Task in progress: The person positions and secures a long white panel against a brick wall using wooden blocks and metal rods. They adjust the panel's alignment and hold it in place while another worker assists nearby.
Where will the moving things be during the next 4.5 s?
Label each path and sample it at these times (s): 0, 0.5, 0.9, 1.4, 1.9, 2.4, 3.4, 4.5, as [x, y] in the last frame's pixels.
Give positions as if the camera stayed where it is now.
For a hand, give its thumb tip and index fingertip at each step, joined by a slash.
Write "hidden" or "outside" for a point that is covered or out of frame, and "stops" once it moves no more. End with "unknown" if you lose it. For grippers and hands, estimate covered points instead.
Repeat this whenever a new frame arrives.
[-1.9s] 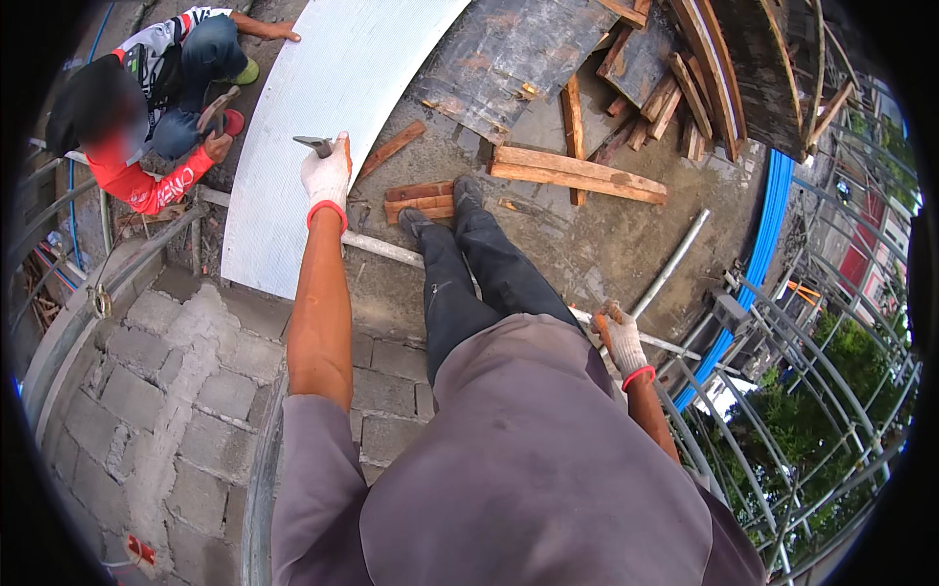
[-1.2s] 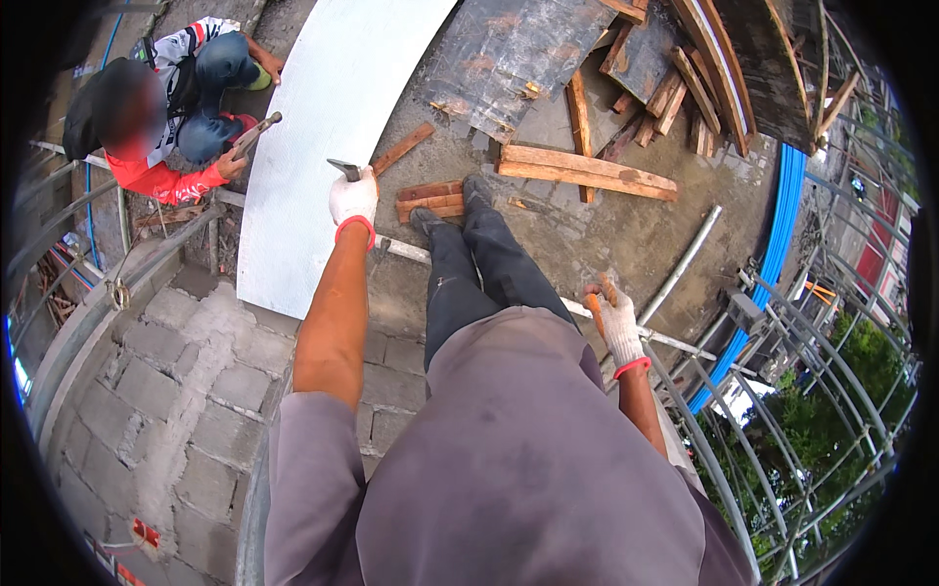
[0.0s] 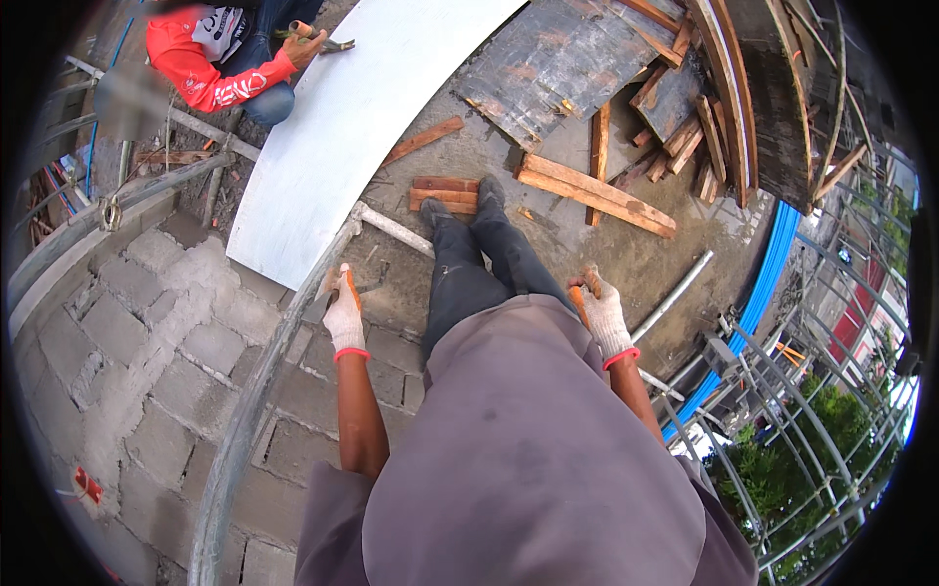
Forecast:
dark metal crowbar: [349, 292] [368, 254] [396, 234] [359, 219] [341, 220] [357, 223] [468, 223] [457, 207]
left hand: [345, 265]/[343, 292] [315, 254]/[331, 261] [324, 243]/[353, 243] [276, 225]/[299, 227] [264, 227]/[285, 224] [311, 220]/[311, 224] [495, 237]/[498, 232] [480, 226]/[442, 208]
right hand: [573, 290]/[576, 276] [542, 272]/[535, 257] [584, 281]/[582, 277] [599, 267]/[598, 265] [574, 287]/[574, 284] [495, 258]/[494, 234] [497, 296]/[491, 276] [468, 219]/[463, 205]

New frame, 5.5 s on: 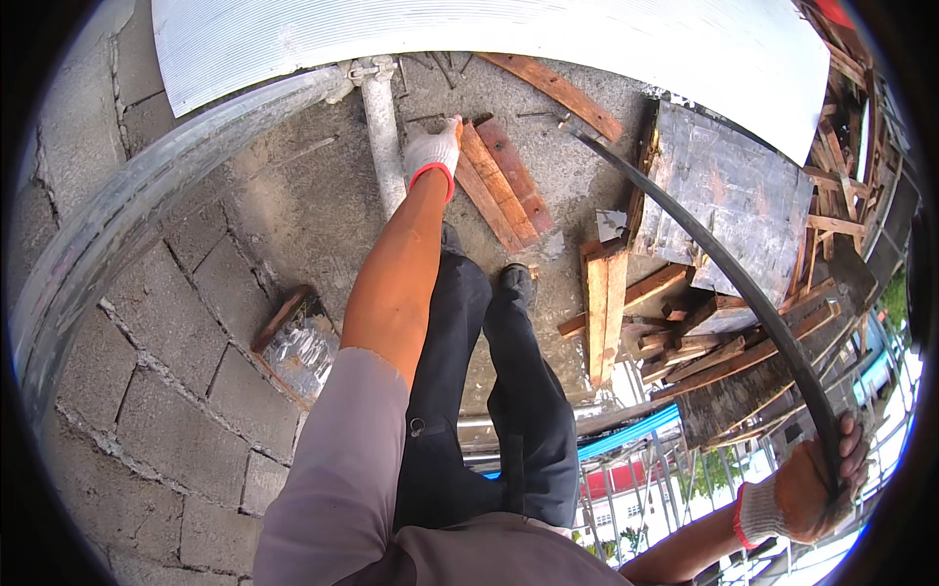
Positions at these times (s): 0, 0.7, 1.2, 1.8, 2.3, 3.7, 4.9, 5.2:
dark metal crowbar: [729, 267] [746, 284] [756, 248] [766, 282] [737, 328] [699, 298] [755, 417] [731, 402]
short block of joined timber pieces: [500, 183] [496, 221] [359, 315] [348, 334] stops
narrow reddish wooden batten: [555, 86] [555, 86] [555, 86] [555, 86] [555, 86] [490, 164] hidden hidden
left hand: [455, 124]/[413, 131] [475, 216]/[434, 198] [345, 411]/[281, 393] [314, 297]/[273, 266] [484, 183]/[479, 143] [497, 158]/[474, 155] unknown
right hand: [842, 500]/[843, 490] [847, 471]/[846, 457] [888, 349]/[882, 342] unknown

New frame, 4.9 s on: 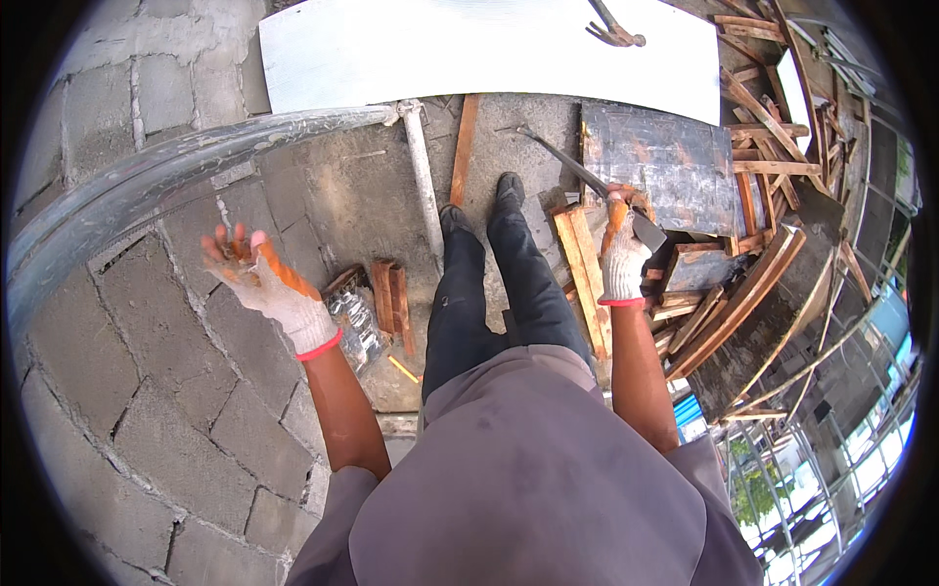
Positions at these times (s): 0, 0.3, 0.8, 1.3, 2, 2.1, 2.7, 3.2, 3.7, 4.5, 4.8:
dark metal crowbar: [587, 177] [592, 195] [599, 177] [604, 164] [578, 166] [573, 164] [510, 112] [493, 59] [462, 87] [456, 244] [491, 185]
left hand: [261, 238]/[215, 242] [69, 369]/[47, 384] unknown
right hand: [613, 200]/[612, 198] [617, 215]/[618, 213] [618, 191]/[616, 188] [623, 187]/[631, 177] [584, 180]/[592, 164] [577, 174]/[591, 158] [521, 51]/[541, 60] outside [445, 47]/[461, 52] [449, 301]/[452, 290] [525, 176]/[522, 161]

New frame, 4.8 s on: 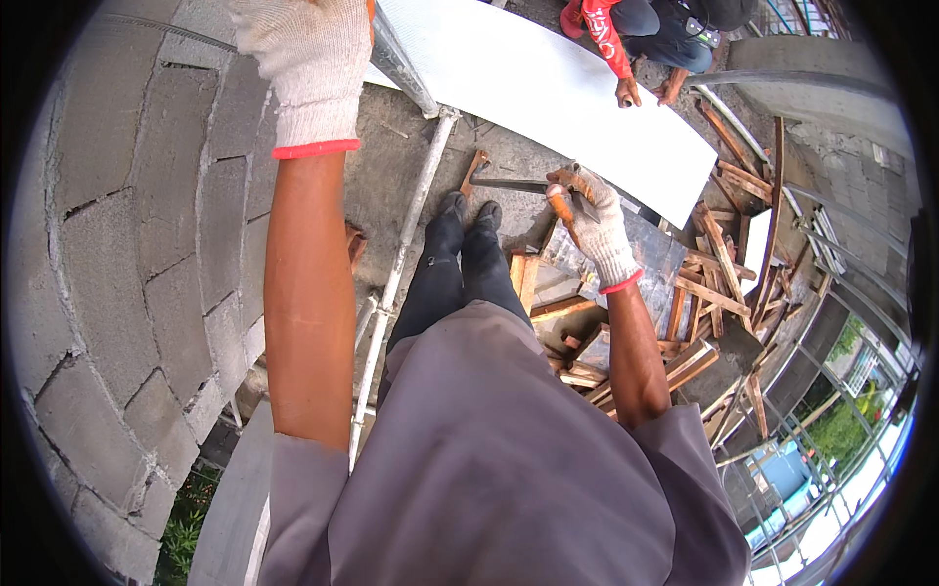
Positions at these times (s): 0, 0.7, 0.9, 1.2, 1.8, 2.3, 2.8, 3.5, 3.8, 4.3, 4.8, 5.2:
dark metal crowbar: [525, 186] [552, 180] [553, 185] [554, 192] [562, 201] [569, 207] [564, 207] [568, 189] [551, 189] [531, 178] [532, 169] [537, 167]
left hand: outside outside [262, 0]/outside outside outside/[169, 16] outside/[170, 7] outside/[168, 4] outside outside outside outside outside/[214, 7]
right hand: [550, 191]/[551, 182] [574, 184]/[578, 178] [584, 198]/[585, 191] [583, 208]/[585, 200] [569, 215]/[577, 207] [585, 217]/[586, 215] [583, 218]/[587, 214] [575, 189]/[579, 184] [560, 197]/[566, 189] [533, 182]/[537, 179] [554, 186]/[552, 178] [527, 173]/[532, 169]

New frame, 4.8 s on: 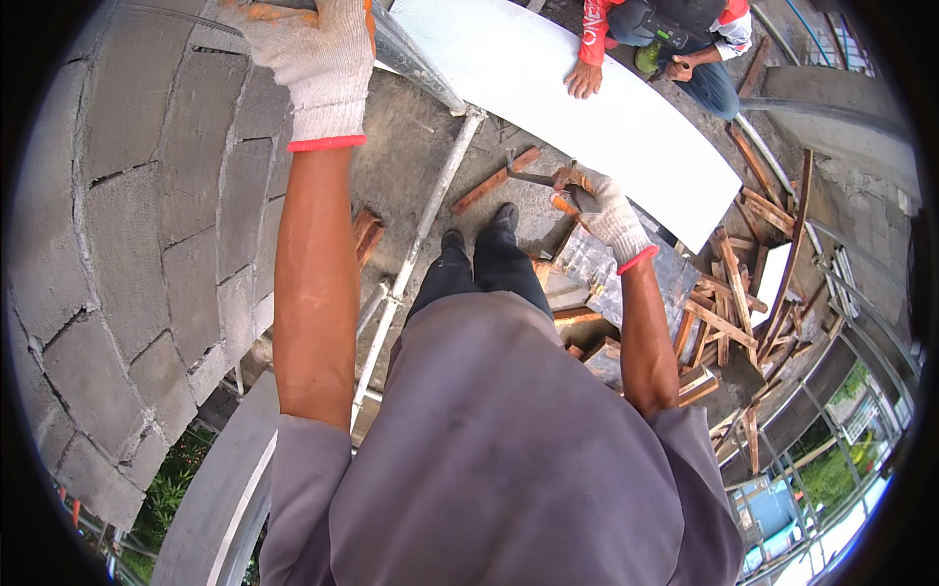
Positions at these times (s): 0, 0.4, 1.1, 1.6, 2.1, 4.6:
dark metal crowbar: [543, 180] [548, 178] [562, 207] [562, 212] [517, 224] [446, 272]
left hand: outside outside/[237, 8] outside/[191, 21] outside [373, 192]/[351, 175] unknown
right hand: [563, 199]/[562, 191] [538, 183]/[544, 180] [577, 206]/[571, 210] [560, 222]/[571, 219] [530, 233]/[530, 234] [480, 295]/[469, 288]

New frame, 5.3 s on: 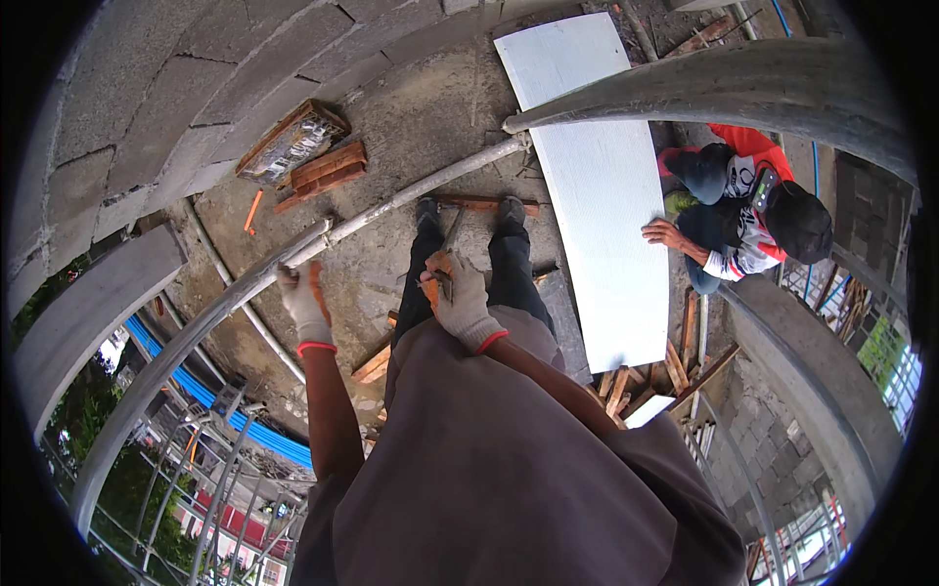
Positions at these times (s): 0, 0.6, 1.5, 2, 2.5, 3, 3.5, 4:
dark metal crowbar: [448, 246] [465, 239] [467, 230] [515, 245] [563, 244] stops
left hand: [307, 274]/[273, 267] [424, 231]/[435, 216] [429, 240]/[440, 242] [481, 248]/[490, 255] [561, 251]/[563, 253] [584, 273]/[581, 256] [567, 287]/[562, 271] [562, 259]/[561, 232]
right hand: [430, 278]/[435, 261] [408, 255]/[424, 232] [401, 262]/[414, 245] [509, 290]/[516, 276] [589, 261]/[585, 251] [633, 274]/[628, 268] [622, 293]/[602, 299] [604, 262]/[589, 253]

